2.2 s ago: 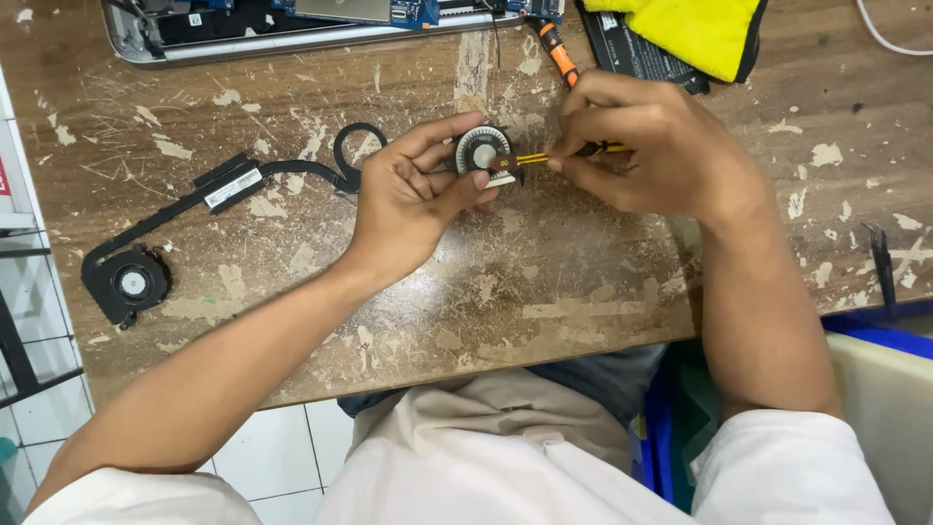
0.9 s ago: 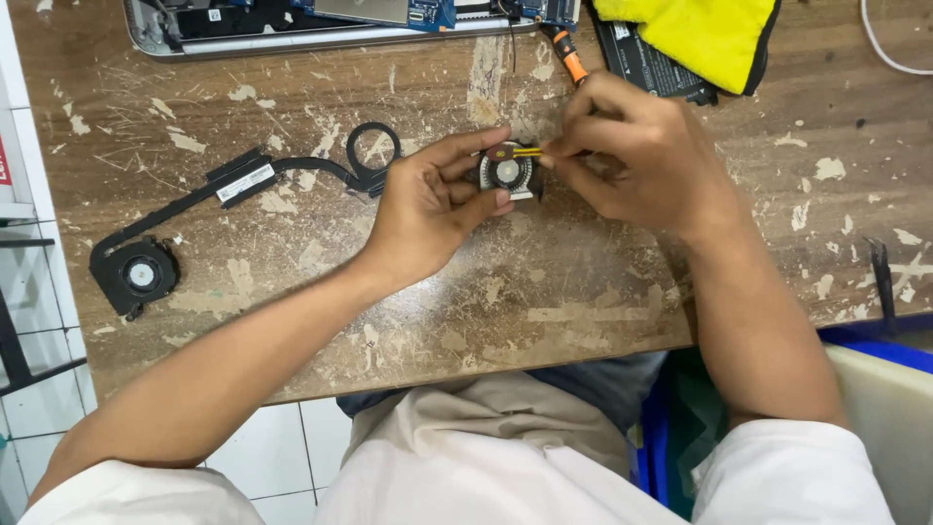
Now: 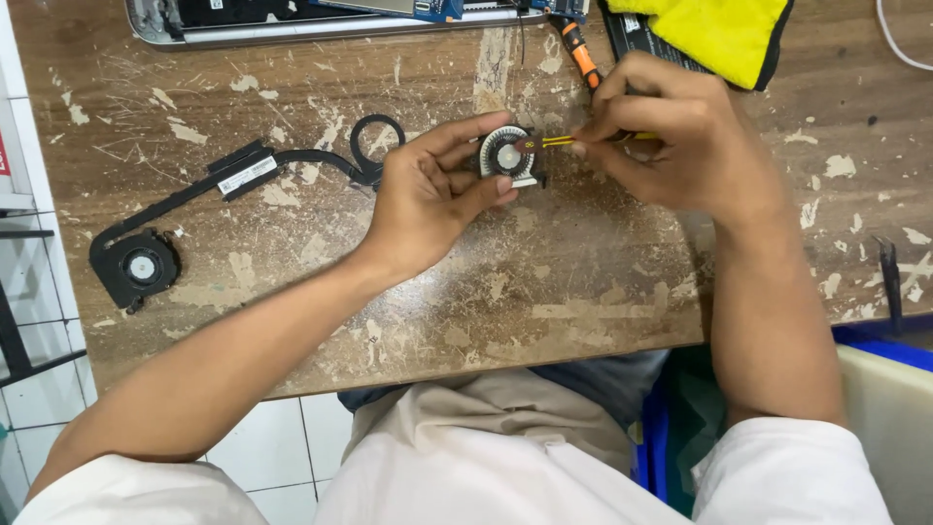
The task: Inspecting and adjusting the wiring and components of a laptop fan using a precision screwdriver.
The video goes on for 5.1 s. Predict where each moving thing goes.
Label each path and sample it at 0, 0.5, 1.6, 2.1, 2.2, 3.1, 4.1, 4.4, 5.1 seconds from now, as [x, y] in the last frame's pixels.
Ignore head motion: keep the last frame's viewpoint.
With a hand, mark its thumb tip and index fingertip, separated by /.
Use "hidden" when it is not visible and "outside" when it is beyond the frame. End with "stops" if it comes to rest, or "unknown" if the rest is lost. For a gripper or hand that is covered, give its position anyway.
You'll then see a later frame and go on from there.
small silver and black laptop fan: [509, 156] [515, 165] [517, 174] [513, 166] [511, 162] [511, 159] [510, 158] [508, 153] [484, 176]
small yellow-handled brush: [566, 140] [555, 142] [543, 155] [561, 146] [570, 146] [556, 141] [550, 138] [566, 127] [601, 157]
left hand: [509, 189]/[507, 122] [513, 197]/[514, 129] [517, 204]/[523, 138] [513, 200]/[515, 135] [510, 195]/[510, 129] [507, 190]/[508, 123] [510, 191]/[507, 121] [508, 188]/[506, 119] [489, 198]/[489, 195]
right hand: [575, 145]/[582, 139] [562, 147]/[574, 142] [560, 155]/[565, 153] [568, 153]/[577, 152] [576, 153]/[583, 151] [563, 153]/[569, 150] [558, 151]/[564, 148] [574, 141]/[582, 136] [558, 163]/[581, 142]

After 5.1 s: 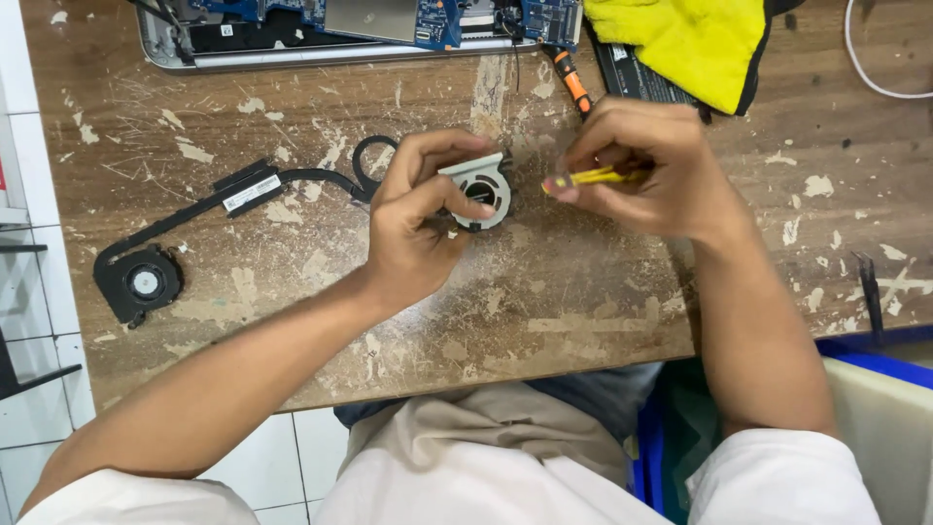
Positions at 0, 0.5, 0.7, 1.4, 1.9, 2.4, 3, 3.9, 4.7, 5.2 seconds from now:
small silver and black laptop fan: [480, 194] [501, 219] [497, 205] [492, 203] [502, 222] [503, 235] [512, 241] [505, 210] [486, 184] [508, 210]
small yellow-handled brush: [590, 176] [564, 172] [567, 167] [561, 185] [520, 189] [557, 219] [527, 189] [524, 174] [526, 168] [521, 153]
left hand: [484, 215]/[484, 212] [500, 235]/[524, 216] [512, 223]/[530, 181] [504, 214]/[512, 184] [509, 230]/[525, 210] [521, 254]/[530, 240] [525, 253]/[534, 219] [520, 233]/[520, 224] [499, 196]/[513, 186] [511, 215]/[523, 208]
right hand: [550, 182]/[571, 162] [528, 186]/[525, 180] [530, 180]/[528, 174] [568, 180]/[577, 195] [529, 185]/[541, 198] [563, 213]/[585, 222] [530, 190]/[549, 196] [523, 179]/[544, 181] [523, 167]/[540, 178] [520, 152]/[541, 164]

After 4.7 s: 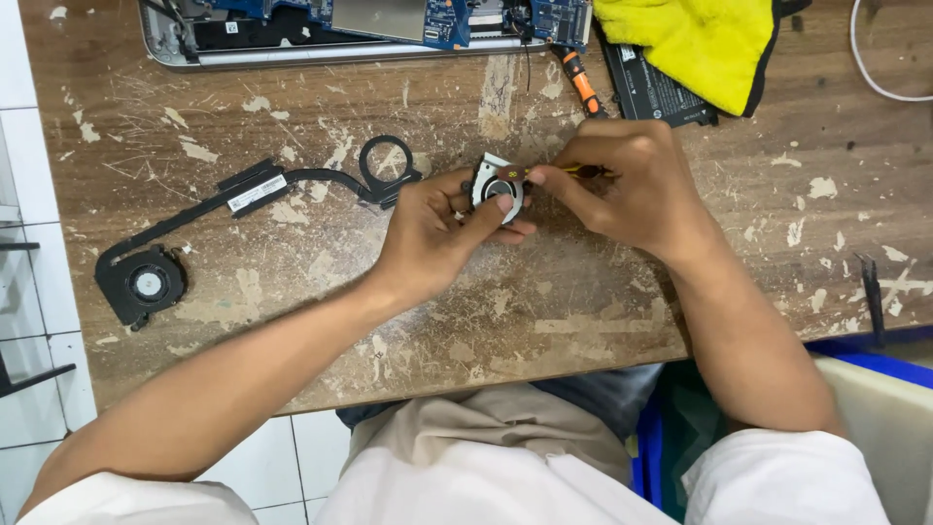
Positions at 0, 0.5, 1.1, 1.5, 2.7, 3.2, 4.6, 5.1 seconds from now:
small silver and black laptop fan: [497, 188] [518, 214] [482, 165] [488, 173] [483, 155] [501, 166] [489, 172] [504, 188]
small yellow-handled brush: [536, 172] [531, 157] [544, 161] [547, 160] [535, 149] [541, 147] [543, 194] [541, 171]
left hand: [511, 201]/[524, 191] [522, 220]/[533, 212] [494, 177]/[507, 181] [500, 181]/[515, 186] [477, 169]/[497, 150] [513, 210]/[499, 115] [497, 208]/[493, 132] [508, 219]/[515, 141]
right hand: [534, 171]/[550, 182] [531, 156]/[551, 168] [528, 162]/[549, 171] [528, 159]/[550, 163] [536, 145]/[563, 154] [542, 144]/[564, 152] [545, 184]/[579, 196] [544, 166]/[576, 183]

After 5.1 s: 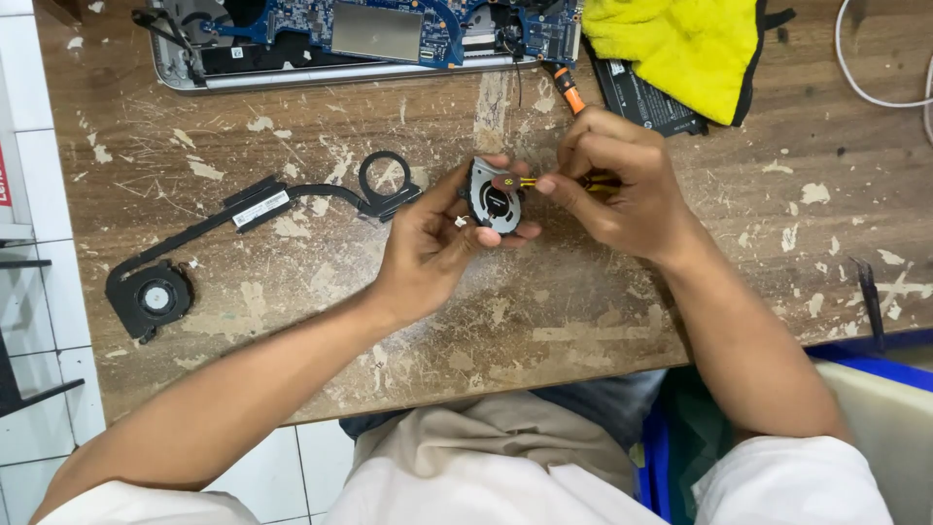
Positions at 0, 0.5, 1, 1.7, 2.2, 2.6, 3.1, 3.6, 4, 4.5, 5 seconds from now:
small silver and black laptop fan: [496, 200] [490, 187] [507, 211] [478, 174] [508, 198] [496, 192] [471, 167] [490, 184] [497, 194] [501, 198] [490, 193]
small yellow-handled brush: [534, 182] [531, 204] [525, 194] [520, 163] [519, 167] [526, 158] [528, 168] [520, 167] [510, 180] [523, 217] [546, 196]
left hand: [501, 229]/[506, 155] [497, 223]/[499, 150] [514, 234]/[518, 159] [488, 201]/[481, 131] [508, 230]/[516, 168] [492, 205]/[511, 164] [464, 180]/[482, 164] [494, 210]/[500, 168] [508, 221]/[499, 173] [516, 239]/[497, 152] [500, 228]/[483, 150]
right hand: [536, 177]/[568, 193] [535, 188]/[570, 203] [526, 181]/[561, 197] [523, 156]/[555, 173] [523, 162]/[559, 176] [532, 158]/[562, 167] [531, 169]/[565, 173] [523, 170]/[554, 178] [510, 174]/[542, 192] [524, 210]/[559, 222] [550, 193]/[583, 205]

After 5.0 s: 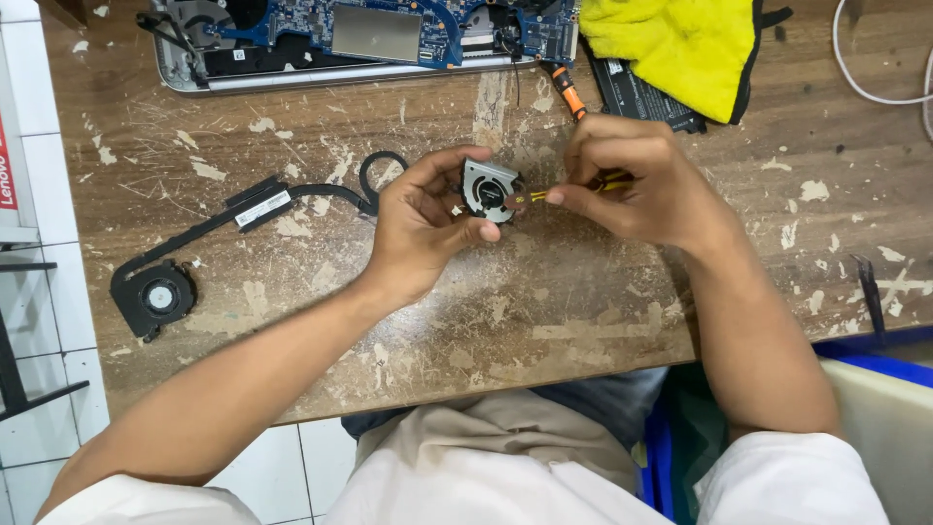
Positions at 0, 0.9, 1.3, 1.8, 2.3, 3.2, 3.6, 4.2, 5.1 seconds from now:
small silver and black laptop fan: [490, 191] [509, 204] [496, 190] [487, 185] [509, 209] [476, 172] [490, 185] [495, 190] [483, 177]
small yellow-handled brush: [545, 194] [541, 159] [537, 171] [546, 168] [528, 174] [551, 164] [525, 168] [520, 171] [526, 188]
left hand: [500, 225]/[483, 149] [506, 238]/[516, 160] [494, 217]/[501, 146] [483, 210]/[496, 143] [503, 233]/[526, 163] [491, 209]/[463, 138] [504, 218]/[480, 141] [504, 218]/[487, 139] [494, 211]/[470, 135]
right hand: [549, 191]/[583, 203] [546, 160]/[579, 166] [542, 172]/[572, 174] [552, 172]/[586, 183] [530, 179]/[566, 186] [553, 163]/[588, 174] [532, 163]/[563, 176] [524, 170]/[560, 179] [532, 183]/[572, 193]

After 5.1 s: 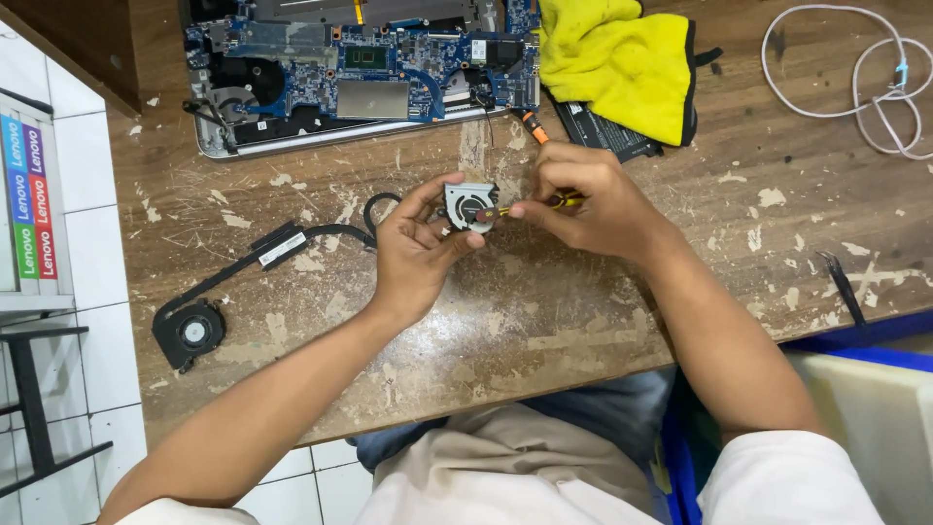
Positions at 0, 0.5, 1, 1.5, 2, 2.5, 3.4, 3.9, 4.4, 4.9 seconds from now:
small silver and black laptop fan: [469, 206] [485, 221] [493, 231] [474, 212] [463, 208] [469, 213] [477, 211] [471, 203] [471, 204] [477, 210]
small yellow-handled brush: [507, 211] [499, 218] [501, 208] [507, 196] [503, 227] [495, 229] [498, 215] [503, 186] [495, 211] [507, 200]
left hand: [481, 233]/[457, 172] [500, 253]/[480, 185] [506, 258]/[488, 190] [489, 241]/[464, 178] [483, 238]/[448, 177] [490, 250]/[455, 183] [494, 241]/[464, 187] [482, 228]/[455, 176] [475, 229]/[457, 178] [464, 223]/[461, 180]
right hand: [512, 207]/[547, 212] [497, 210]/[531, 218] [498, 205]/[532, 212] [513, 193]/[550, 201] [506, 220]/[537, 229] [490, 222]/[524, 231] [503, 212]/[534, 213] [516, 187]/[542, 191] [502, 207]/[530, 208] [517, 201]/[545, 201]

